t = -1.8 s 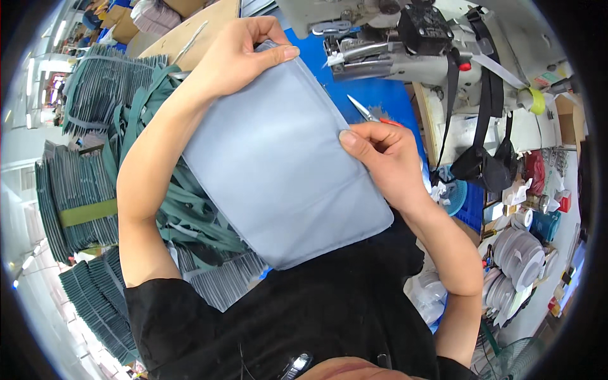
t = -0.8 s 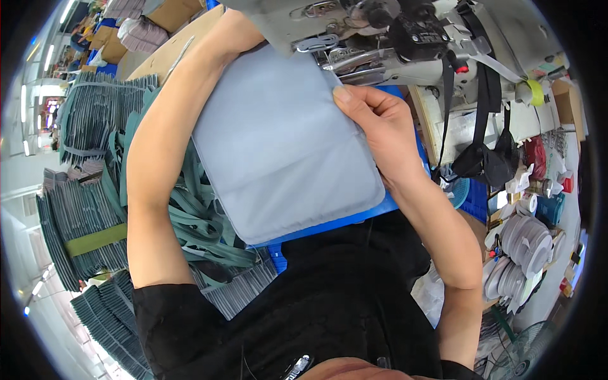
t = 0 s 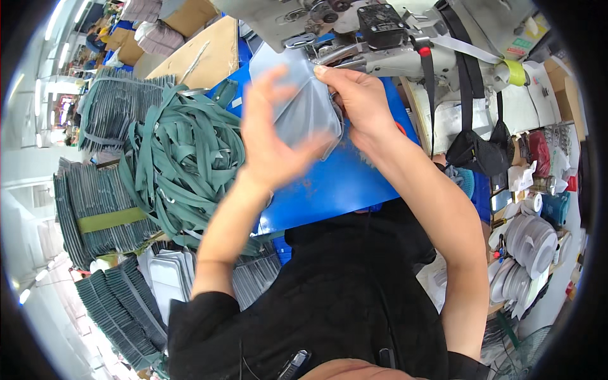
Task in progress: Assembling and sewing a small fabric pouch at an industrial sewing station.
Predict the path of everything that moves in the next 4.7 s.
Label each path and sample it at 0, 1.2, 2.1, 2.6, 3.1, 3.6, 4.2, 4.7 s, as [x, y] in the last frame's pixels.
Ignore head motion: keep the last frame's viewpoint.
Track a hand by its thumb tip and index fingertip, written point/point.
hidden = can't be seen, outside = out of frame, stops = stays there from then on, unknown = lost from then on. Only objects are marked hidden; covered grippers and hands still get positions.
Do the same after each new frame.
light blue-gray fabric pouch with green zipper edge: [296, 103] [268, 84] [269, 83] [255, 75] [280, 87] [287, 96] [250, 111] [283, 93]
left hand: [312, 104]/[290, 74] [309, 120]/[308, 110] [297, 123]/[290, 112] [313, 133]/[325, 124] [234, 76]/[281, 57] [268, 111]/[294, 81] [312, 119]/[317, 87] [319, 142]/[319, 100]
right hand: [320, 71]/[318, 79] [308, 70]/[308, 71] [309, 69]/[310, 78] [308, 85]/[311, 81] [312, 91]/[308, 80] [317, 86]/[313, 74] [320, 98]/[318, 82] [346, 131]/[344, 111]

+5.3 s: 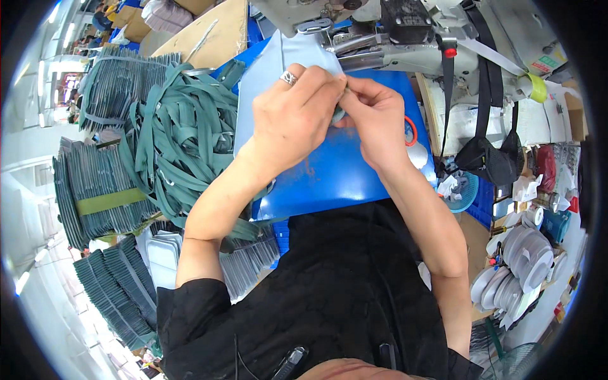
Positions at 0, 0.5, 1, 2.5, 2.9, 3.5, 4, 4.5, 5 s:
light blue-gray fabric pouch with green zipper edge: [277, 71] [286, 71] [251, 103] [292, 131] [314, 118] [285, 113] [251, 66] [273, 61] [270, 62]
left hand: [330, 94]/[339, 79] [324, 115]/[306, 75] [325, 122]/[336, 115] [344, 98]/[343, 72] [359, 158]/[348, 125] [349, 159]/[357, 150] [327, 83]/[336, 74] [242, 99]/[281, 64] [243, 87]/[299, 72]
right hand: [337, 88]/[332, 80] [320, 59]/[323, 60] [324, 77]/[326, 64] [346, 99]/[343, 78] [376, 172]/[374, 147] [359, 143]/[351, 127] [331, 75]/[325, 66] [319, 69]/[323, 64] [332, 85]/[332, 66]

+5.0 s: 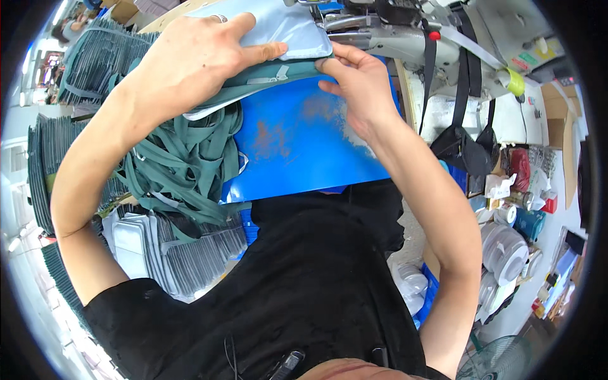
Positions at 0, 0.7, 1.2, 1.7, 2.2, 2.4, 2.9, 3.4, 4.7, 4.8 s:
light blue-gray fabric pouch with green zipper edge: [261, 33] [208, 67] [246, 82] [257, 86] [228, 44] [230, 35] [229, 31] [222, 45] [306, 99] [295, 93]
left hand: [232, 52]/[290, 43] [290, 82]/[301, 50] [321, 72]/[323, 43] [320, 121]/[333, 109] [301, 60]/[316, 48] [291, 53]/[311, 33] [257, 50]/[316, 29] [266, 46]/[308, 40] [299, 59]/[292, 38] [244, 70]/[225, 52]
right hand: [317, 63]/[318, 47] [320, 46]/[320, 43] [335, 81]/[338, 60] [338, 110]/[330, 96] [318, 48]/[314, 46] [312, 42]/[313, 40] [301, 50]/[310, 40] [313, 58]/[315, 47] [329, 90]/[334, 65] [325, 91]/[330, 66]

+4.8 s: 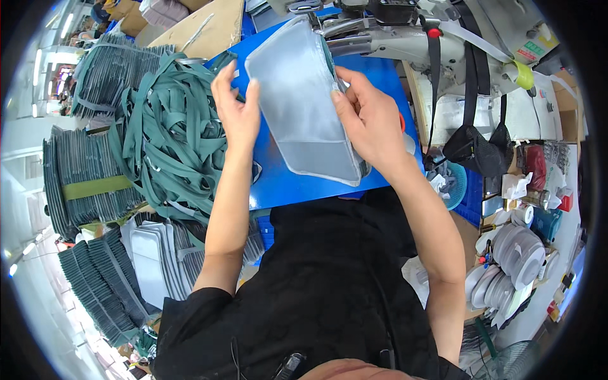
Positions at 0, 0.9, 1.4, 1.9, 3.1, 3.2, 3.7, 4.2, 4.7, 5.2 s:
light blue-gray fabric pouch with green zipper edge: [304, 103] [277, 102] [274, 105] [270, 103] [245, 60] [245, 64] [218, 109] [229, 103] [255, 41] [276, 2]
scissors with red and yellow handles: [401, 123] [401, 123] [401, 123] [401, 123] [401, 123] [401, 123] [340, 113] [303, 110] [361, 120] [378, 133]
left hand: [254, 81]/[233, 64] [218, 100]/[208, 79] [223, 120]/[216, 93] [228, 126]/[211, 99] [230, 63]/[222, 47] [228, 73]/[217, 58] [209, 127]/[199, 113] [217, 119]/[203, 105] [249, 54]/[234, 53] [329, 60]/[320, 47]
right hand: [333, 99]/[337, 73] [378, 58]/[369, 47] [342, 114]/[351, 96] [344, 118]/[331, 93] unknown

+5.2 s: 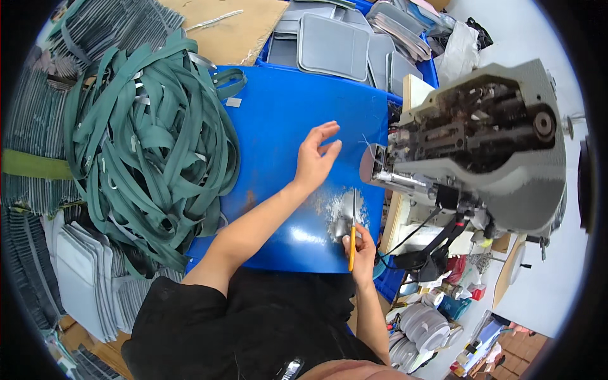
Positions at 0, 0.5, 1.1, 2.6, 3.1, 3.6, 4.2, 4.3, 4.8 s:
scissors with red and yellow handles: [353, 233] [377, 256] [377, 245] [362, 277] stops
green zipper loop with white label: hidden hidden hidden [57, 124] [59, 105] [228, 283] [285, 192] [293, 189] [279, 205]
left hand: [339, 145]/[337, 127] [373, 170]/[375, 154] [372, 152]/[373, 153] [52, 110]/[48, 109] unknown
right hand: [343, 239]/[353, 224] [385, 259]/[378, 220] [388, 234]/[373, 201] unknown

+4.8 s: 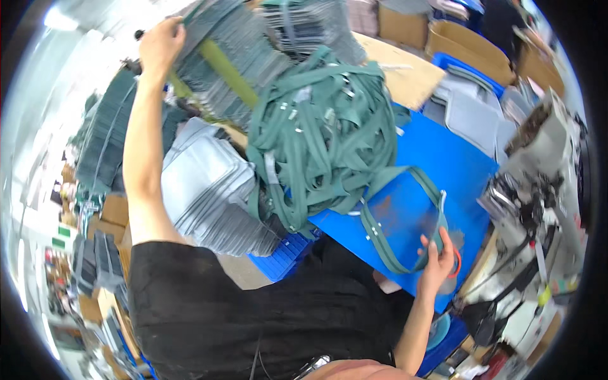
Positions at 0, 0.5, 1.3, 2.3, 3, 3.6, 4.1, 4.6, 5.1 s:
green zipper loop with white label: [409, 214] [419, 218] [443, 228] [445, 210] hidden hidden hidden [455, 246] [465, 217]
gray fabric panel with mesh pocket: [195, 17] [408, 228] [421, 254] [412, 248] [435, 204] [437, 200] [454, 188] [466, 168] [476, 152]
left hand: [187, 26]/[186, 18] [428, 287]/[439, 273] [433, 206]/[430, 197] [444, 192]/[434, 176] [481, 150]/[487, 148] [476, 149]/[488, 134] [417, 216]/[452, 224] [438, 183]/[469, 205] [461, 166]/[483, 183]
right hand: [433, 242]/[442, 228] [438, 248]/[429, 242] [438, 261]/[442, 266] [439, 256]/[439, 249] [470, 206]/[464, 205] [484, 198]/[478, 194] [482, 208]/[475, 200] [471, 213]/[473, 201] [477, 200]/[476, 194]

